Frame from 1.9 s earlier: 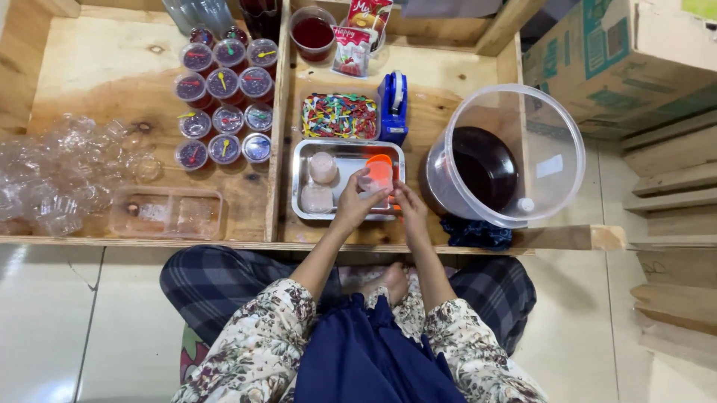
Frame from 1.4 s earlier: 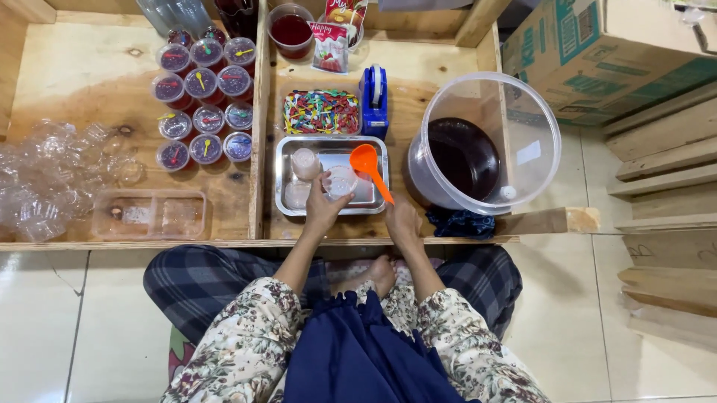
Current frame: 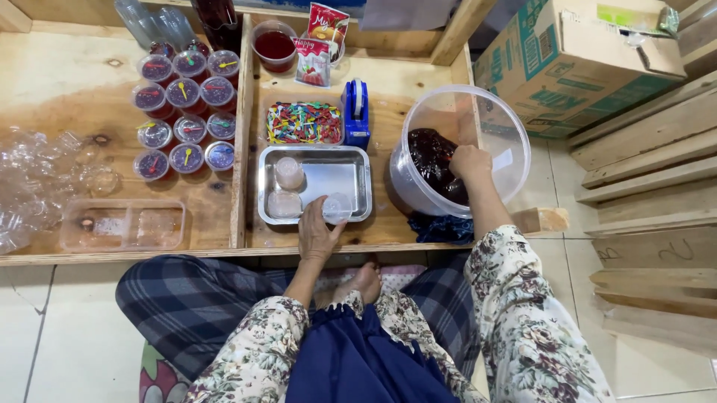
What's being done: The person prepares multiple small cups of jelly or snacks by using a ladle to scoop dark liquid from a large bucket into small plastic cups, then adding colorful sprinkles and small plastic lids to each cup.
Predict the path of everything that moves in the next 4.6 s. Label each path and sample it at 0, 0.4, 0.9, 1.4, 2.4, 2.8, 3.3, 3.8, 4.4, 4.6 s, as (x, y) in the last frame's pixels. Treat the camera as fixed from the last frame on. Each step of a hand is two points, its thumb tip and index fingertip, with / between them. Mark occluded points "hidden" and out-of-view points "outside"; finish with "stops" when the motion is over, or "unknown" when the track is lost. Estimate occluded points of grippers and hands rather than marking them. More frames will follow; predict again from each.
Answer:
orange plastic ladle: (453, 161) (433, 180) (439, 171) (434, 145) (430, 173) (425, 149) (418, 172) (445, 168) (439, 156) (443, 173)
right hand: (461, 163)/(460, 163) (444, 175)/(442, 179) (448, 169)/(451, 166) (452, 156)/(449, 154) (445, 169)/(446, 170) (443, 152)/(441, 154) (429, 167)/(432, 169) (456, 164)/(456, 166) (454, 154)/(455, 155) (456, 167)/(460, 167)

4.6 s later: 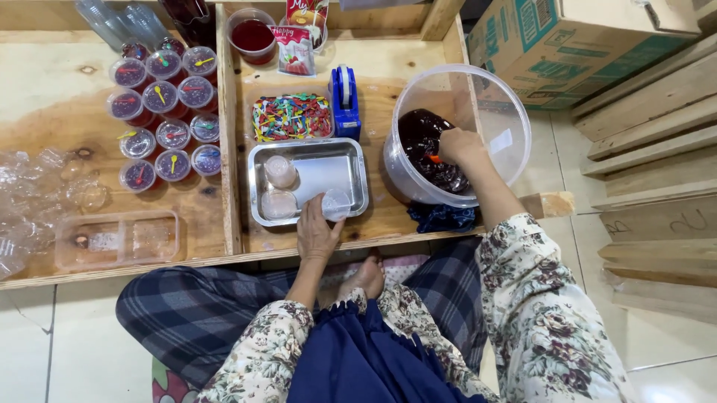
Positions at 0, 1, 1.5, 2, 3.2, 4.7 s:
orange plastic ladle: (435, 159) (420, 170) (424, 154) (447, 142) (395, 167) (452, 151)
small clear plastic cup: (336, 204) (335, 205) (334, 207) (375, 177) (372, 166) (380, 166)
left hand: (344, 218)/(321, 193) (344, 218)/(321, 193) (344, 221)/(321, 197) (385, 194)/(362, 162) (388, 178)/(361, 148) (398, 183)/(371, 149)
right hand: (448, 151)/(453, 151) (432, 169)/(428, 170) (450, 156)/(448, 154) (496, 151)/(494, 148) (453, 205)/(444, 191) (524, 163)/(517, 154)

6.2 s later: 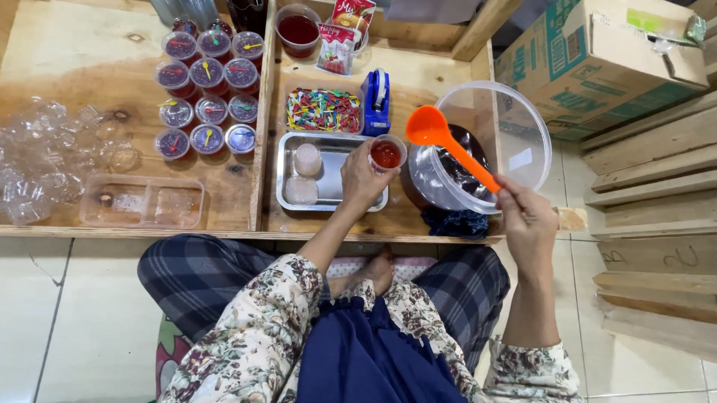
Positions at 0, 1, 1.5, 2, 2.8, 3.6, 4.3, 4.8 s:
orange plastic ladle: (448, 143) (470, 162) (452, 147) (388, 151) (365, 151) (367, 150) (357, 163) (357, 163)
small clear plastic cup: (387, 154) (387, 161) (386, 158) (361, 160) (348, 168) (350, 172) stops
left hand: (399, 172)/(375, 141) (399, 178)/(377, 147) (400, 175)/(377, 144) (374, 175)/(351, 148) (360, 178)/(344, 156) (354, 184)/(341, 158) (319, 193)/(309, 181) (310, 195)/(311, 192)
right hand: (499, 191)/(495, 178) (521, 175)/(514, 167) (527, 170)/(522, 158) (435, 194)/(430, 174) (410, 209)/(406, 196) (390, 207)/(387, 193) (355, 199)/(351, 189) (326, 203)/(320, 182)

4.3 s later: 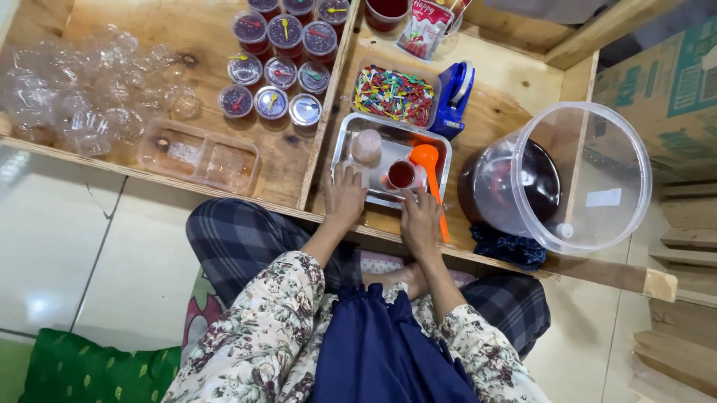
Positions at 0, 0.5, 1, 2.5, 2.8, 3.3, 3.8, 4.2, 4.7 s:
clear round cup lid: hidden hidden (353, 180) (393, 174) stops
left hand: (366, 189)/(359, 174) (357, 189)/(359, 186) (349, 183)/(352, 179) (390, 188)/(382, 167) (387, 188)/(380, 166) (387, 191)/(378, 170) (386, 193)/(379, 171) (382, 190)/(378, 168) (383, 185)/(376, 166)
right hand: (402, 204)/(400, 192) (369, 199)/(368, 177) (363, 198)/(364, 177) (408, 184)/(414, 172) (404, 178)/(408, 168) (403, 177)/(406, 166) (390, 189)/(398, 163) (387, 187)/(403, 167) (396, 192)/(395, 159)

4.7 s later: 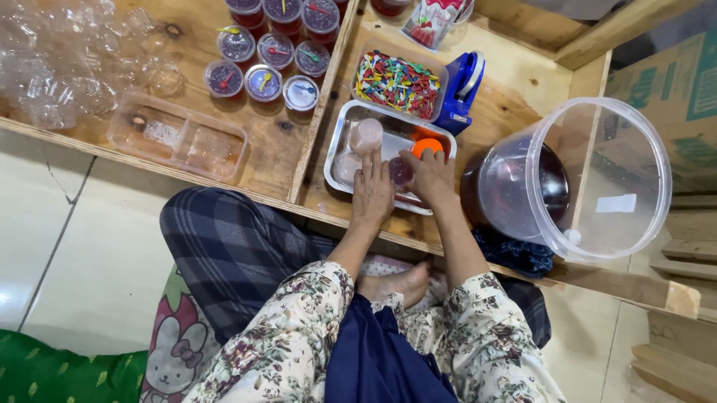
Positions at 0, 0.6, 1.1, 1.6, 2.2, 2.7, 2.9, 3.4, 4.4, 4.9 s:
tiny white plastic spoon: hidden hidden hidden hidden hidden hidden hidden (417, 103) (394, 177) (401, 180)
left hand: (390, 182)/(384, 160) (392, 178)/(385, 159) (396, 187)/(383, 161) (393, 185)/(385, 159) (395, 187)/(383, 160) (394, 187)/(383, 159) (394, 188)/(383, 162) (394, 190)/(383, 163) (394, 194)/(378, 167) (398, 199)/(385, 169)
right hand: (403, 190)/(403, 154) (394, 183)/(412, 165) (404, 189)/(400, 158) (395, 185)/(409, 159) (404, 126)/(402, 110) (406, 120)/(397, 113) (406, 118)/(399, 112) (417, 109)/(415, 101) (413, 173)/(412, 164) (415, 181)/(417, 173)

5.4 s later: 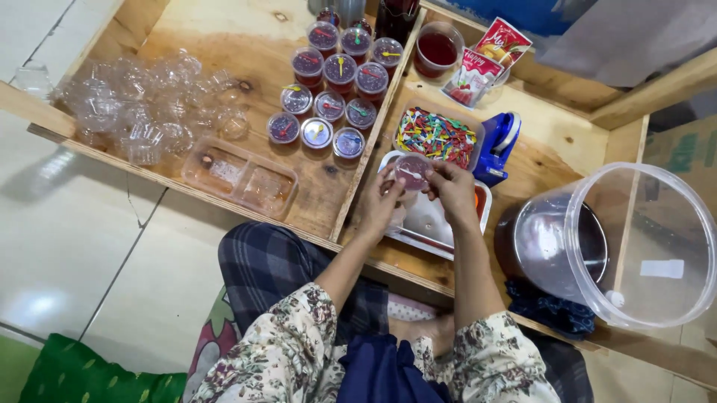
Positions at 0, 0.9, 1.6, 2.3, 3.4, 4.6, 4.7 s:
orange plastic ladle: (476, 204) (476, 204) (476, 204) (476, 204) (462, 220) (526, 205) (534, 200)
small clear plastic cup: (411, 176) (351, 103) stops
clear round cup lid: (411, 172) (351, 100) stops
tiny white plastic spoon: (411, 174) (351, 101) stops
small clear plastic cup: hidden hidden hidden (395, 169) (457, 214) (453, 219) (452, 219)
left hand: (400, 181)/(390, 163) (343, 107)/(336, 99) (352, 109)/(340, 100) (383, 190)/(381, 174) (471, 234)/(449, 194) stops
right hand: (428, 172)/(430, 163) (370, 130)/(374, 104) (370, 140)/(375, 103) (396, 173)/(402, 147) (464, 247)/(468, 237) (556, 209)/(550, 206) (568, 211)/(559, 210)

